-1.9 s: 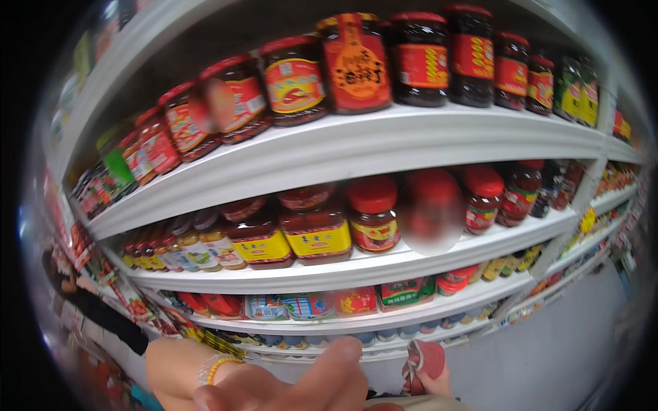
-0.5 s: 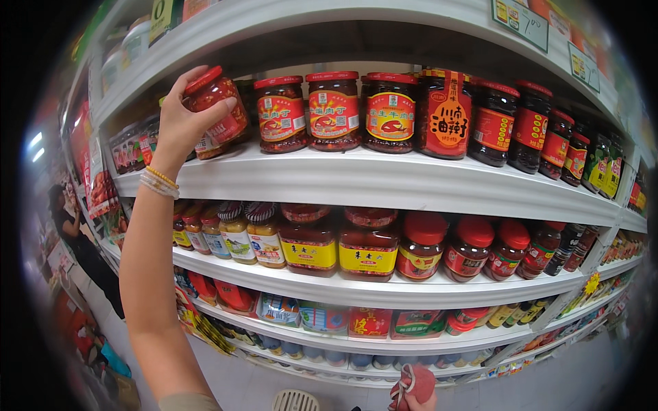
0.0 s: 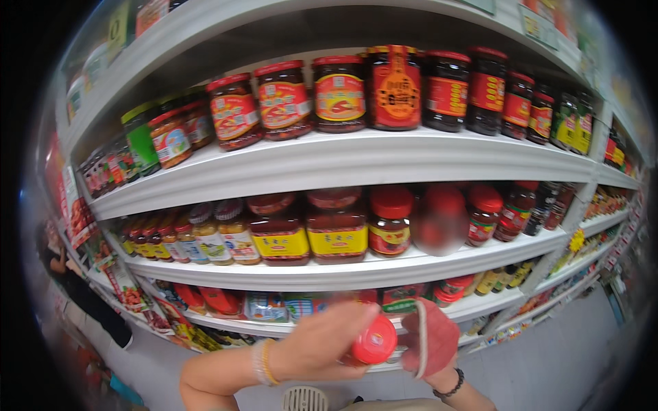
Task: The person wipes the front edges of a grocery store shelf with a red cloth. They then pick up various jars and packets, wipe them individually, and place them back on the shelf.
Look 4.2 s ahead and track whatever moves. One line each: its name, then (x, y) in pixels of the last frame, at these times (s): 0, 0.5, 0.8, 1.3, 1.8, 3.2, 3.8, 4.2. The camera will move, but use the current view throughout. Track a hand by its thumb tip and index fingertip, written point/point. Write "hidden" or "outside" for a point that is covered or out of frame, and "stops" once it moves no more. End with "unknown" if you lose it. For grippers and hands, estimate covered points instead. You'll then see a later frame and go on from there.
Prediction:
red cloth: (429, 338) (435, 344) (424, 359) (407, 355) (410, 352) (399, 374) (376, 371) (381, 379)
red-lidded chili sauce jar: (368, 340) (362, 342) (170, 175) (187, 119) (208, 119) hidden (203, 125) (203, 125)
left hand: (361, 363)/(368, 306) (371, 362)/(381, 323) (210, 189)/(163, 136) (206, 107)/(181, 83) (222, 109)/(196, 87) unknown
right hand: (396, 358)/(407, 322) (421, 356)/(423, 349) (419, 369)/(419, 366) (402, 367)/(403, 363) (397, 368)/(398, 362) (392, 386)/(396, 371) (366, 384)/(369, 364) (374, 396)/(379, 371)

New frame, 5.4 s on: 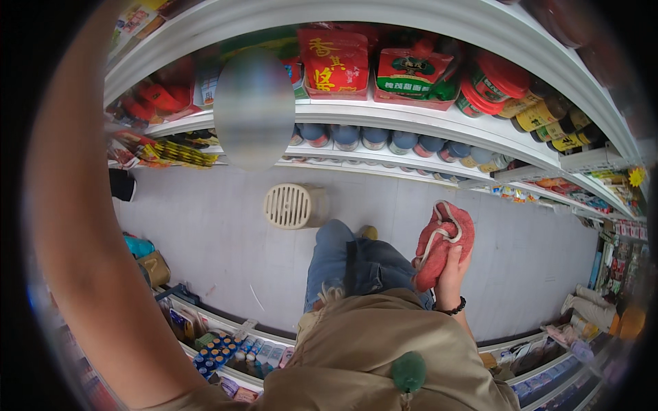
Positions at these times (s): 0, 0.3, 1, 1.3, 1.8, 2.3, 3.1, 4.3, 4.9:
red cloth: (442, 242) (440, 231) (439, 238) (428, 229) hidden hidden (101, 171) (112, 168) (108, 180)
left hand: (172, 192)/(76, 201) (210, 245)/(124, 274) unknown
right hand: (457, 245)/(457, 227) (451, 230)/(444, 217) (461, 231)/(448, 222) (443, 224)/(442, 202) unknown

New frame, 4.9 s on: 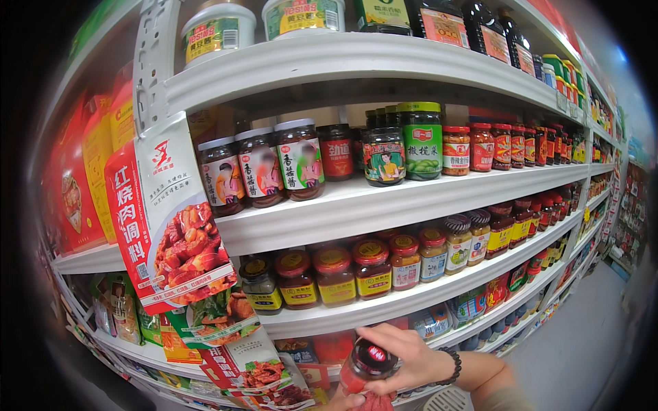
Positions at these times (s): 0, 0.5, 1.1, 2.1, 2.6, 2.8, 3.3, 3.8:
red cloth: (374, 402) (372, 410) (326, 377) (352, 396) stops
black-lidded jar with red label: (368, 368) (372, 371) (359, 392) (354, 164) (337, 155) (338, 157) (341, 157) (333, 159)
left hand: (339, 396)/(360, 373) (359, 390)/(382, 381) (333, 373)/(325, 356) (329, 387)/(343, 379) (326, 384)/(345, 377) stops
right hand: (368, 382)/(358, 328) (370, 397)/(360, 349) (353, 410)/(354, 375) (338, 188)/(362, 111) (326, 166)/(347, 112) (327, 167)/(352, 119) (345, 163)/(352, 119) (346, 160)/(345, 115)

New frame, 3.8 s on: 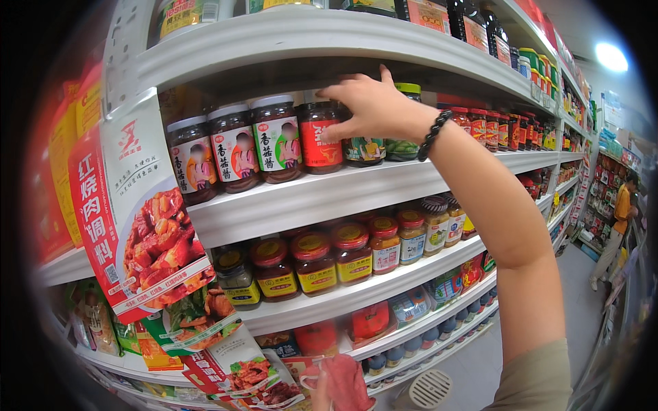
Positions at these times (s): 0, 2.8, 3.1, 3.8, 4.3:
red cloth: (342, 383) hidden (332, 393) (333, 401) outside
black-lidded jar with red label: (320, 137) hidden (330, 155) hidden hidden
right hand: (332, 138)/(331, 93) (194, 147)/(207, 129) (210, 137)/(220, 104) unknown

